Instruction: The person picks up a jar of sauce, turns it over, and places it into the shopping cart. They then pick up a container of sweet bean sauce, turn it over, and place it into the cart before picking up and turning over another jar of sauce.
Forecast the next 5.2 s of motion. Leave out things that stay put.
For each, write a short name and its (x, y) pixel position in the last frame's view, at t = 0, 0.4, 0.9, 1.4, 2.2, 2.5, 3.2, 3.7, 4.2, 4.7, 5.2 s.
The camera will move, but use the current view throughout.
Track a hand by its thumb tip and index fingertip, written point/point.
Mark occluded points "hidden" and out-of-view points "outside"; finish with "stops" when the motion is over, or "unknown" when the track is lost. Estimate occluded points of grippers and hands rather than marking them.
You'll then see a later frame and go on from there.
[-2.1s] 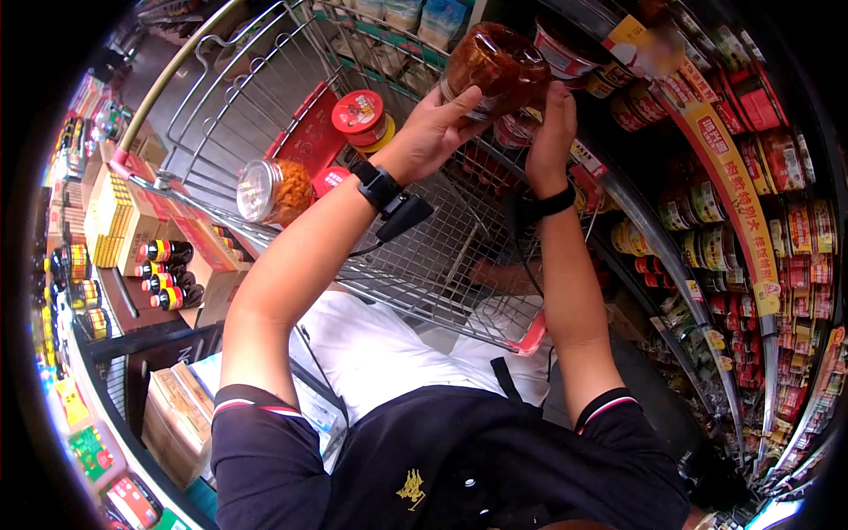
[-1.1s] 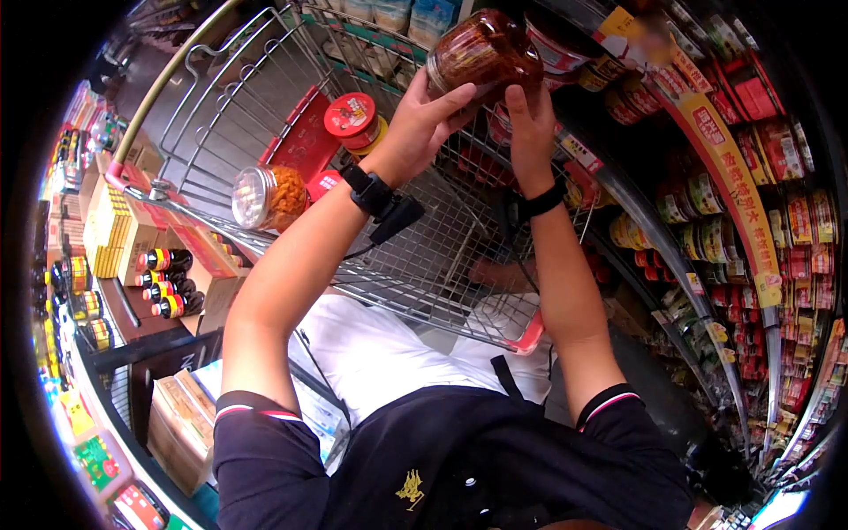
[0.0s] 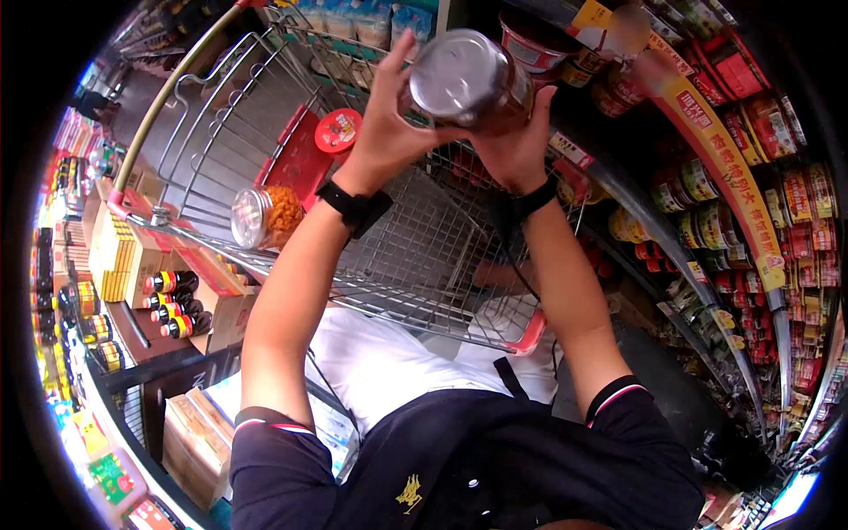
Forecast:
silver-lidded jar of dark red pickle with yellow label: (470, 82) (476, 76) (440, 79) (424, 76) (439, 71) (461, 69) (600, 111) (587, 104) stops
silver-lidded clear jar of orange pickle: (266, 217) (266, 217) (266, 217) (266, 217) (266, 217) (266, 217) (266, 217) (266, 217) (266, 217) (273, 224) (313, 173)
left hand: (468, 137)/(408, 32) (452, 102)/(422, 59) (381, 72)/(408, 66) (372, 79)/(409, 71) (391, 72)/(430, 70) (445, 82)/(463, 76) (587, 119)/(597, 88) (516, 147)/(524, 151) (331, 98)/(335, 100) (261, 178)/(244, 192) (286, 144)/(295, 150)
right hand: (558, 88)/(492, 61) (537, 83)/(490, 64) (466, 97)/(462, 78) (452, 110)/(466, 78) (464, 109)/(507, 64) (497, 115)/(532, 70) (613, 129)/(633, 121) (602, 120)/(609, 118) (363, 138)/(363, 144) (251, 208)/(274, 207) (321, 150)/(312, 175)

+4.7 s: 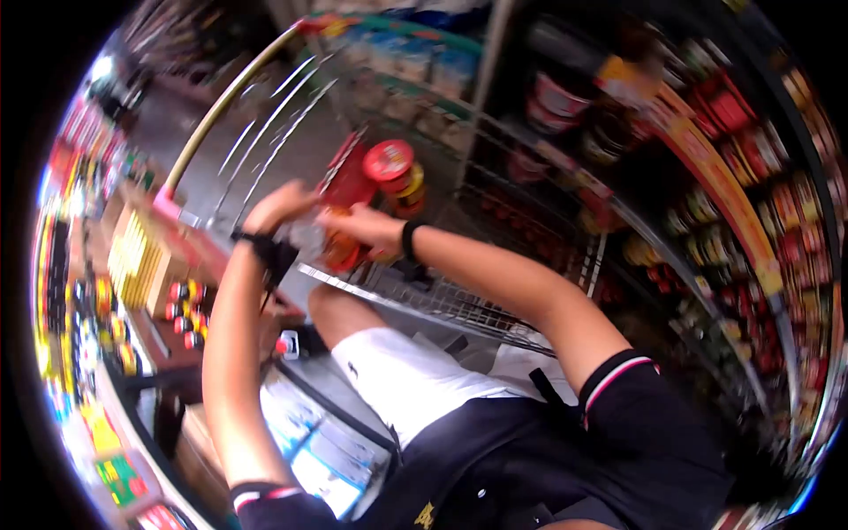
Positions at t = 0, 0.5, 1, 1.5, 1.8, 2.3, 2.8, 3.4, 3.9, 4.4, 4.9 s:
silver-lidded clear jar of orange pickle: (329, 241) (382, 195) (594, 152) (626, 144) (629, 133) (622, 131) stops
red-lidded sauce tub: (391, 164) (391, 164) (391, 164) (391, 164) (391, 164) (391, 164) (391, 164) (389, 164) (400, 166) (436, 220) (432, 219)
left hand: (325, 196)/(303, 208) (369, 165)/(369, 172) (559, 133)/(565, 148) (620, 146)/(624, 141) (628, 135)/(634, 127) (631, 155)/(634, 121) (469, 134)/(470, 135) (397, 157)/(369, 169) (412, 166)/(396, 167) (435, 200)/(432, 193) (453, 237)/(439, 220)
right hand: (322, 221)/(335, 225) (409, 174)/(392, 196) (645, 161)/(619, 154) (675, 148)/(654, 140) (666, 139)/(655, 129) (633, 147)/(651, 129) (616, 146)/(599, 139) (496, 184)/(490, 188) (490, 183)/(484, 184) (479, 218)/(480, 211) (465, 234)/(468, 231)

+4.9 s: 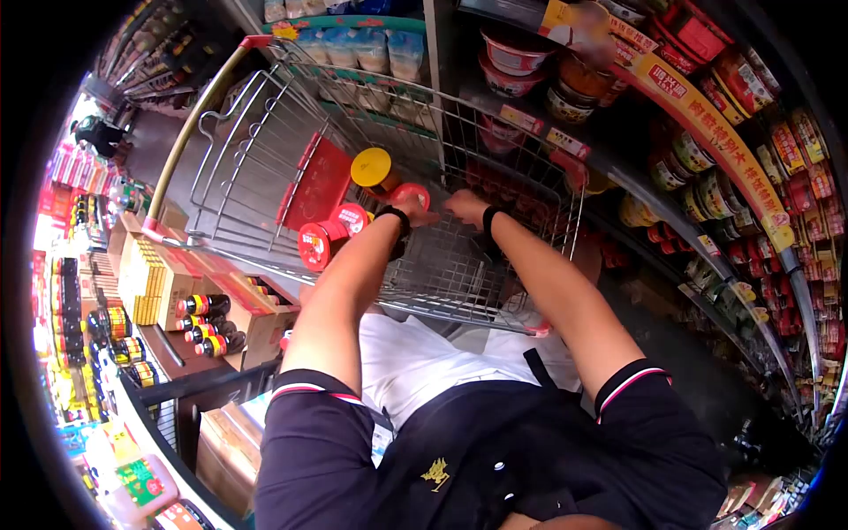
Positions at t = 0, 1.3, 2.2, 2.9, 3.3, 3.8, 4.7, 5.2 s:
red-lidded sauce tub: (409, 201) (539, 126) (626, 127) (634, 119) stops
yellow-lidded tub of dark bean sauce: (374, 170) (374, 170) (374, 170) (374, 170) (375, 169) (365, 182) (376, 177) (402, 179)
left hand: (432, 217)/(417, 201) (517, 130)/(519, 115) (615, 140)/(623, 127) (434, 125)/(446, 121) (375, 164)/(365, 163) (387, 186)/(349, 175) (377, 173)/(365, 179) (388, 190)/(393, 189)
right hand: (441, 212)/(446, 209) (563, 136)/(572, 121) (628, 142)/(637, 127) (552, 85)/(535, 84) (444, 175)/(442, 182) (472, 197)/(475, 202) (452, 199)/(454, 205) (447, 197)/(449, 201)

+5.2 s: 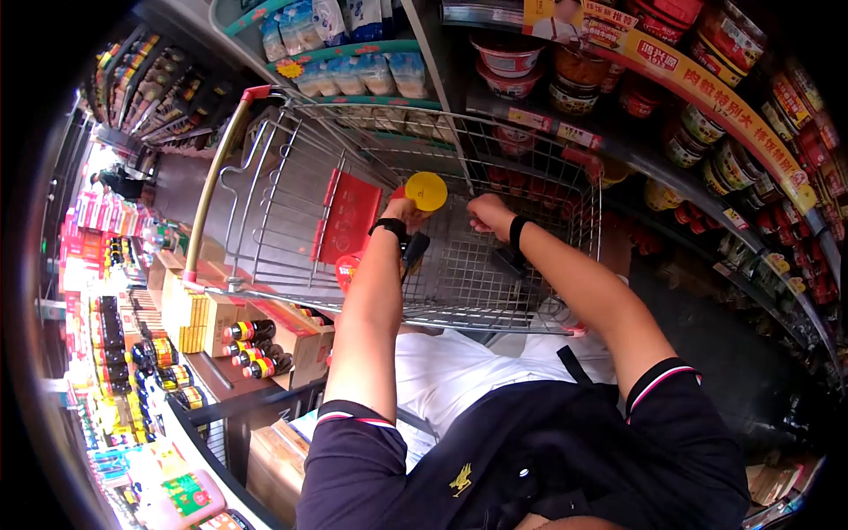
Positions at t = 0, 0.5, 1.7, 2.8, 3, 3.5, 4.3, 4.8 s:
yellow-lidded tub of dark bean sauce: (425, 193) (423, 196) (412, 192) (410, 189) (439, 176) (540, 142) (648, 100) hidden
left hand: (414, 206)/(419, 204) (405, 185)/(409, 189) (414, 206)/(420, 196) (403, 179)/(403, 188) (423, 165)/(427, 173) (518, 104)/(524, 119) (647, 103)/(649, 88) (648, 110)/(655, 96)
right hand: (468, 206)/(470, 209) (471, 208)/(475, 213) (463, 208)/(467, 214) (460, 205)/(463, 207) (467, 164)/(470, 162) (567, 110)/(540, 115) (671, 97)/(665, 92) (647, 108)/(658, 86)

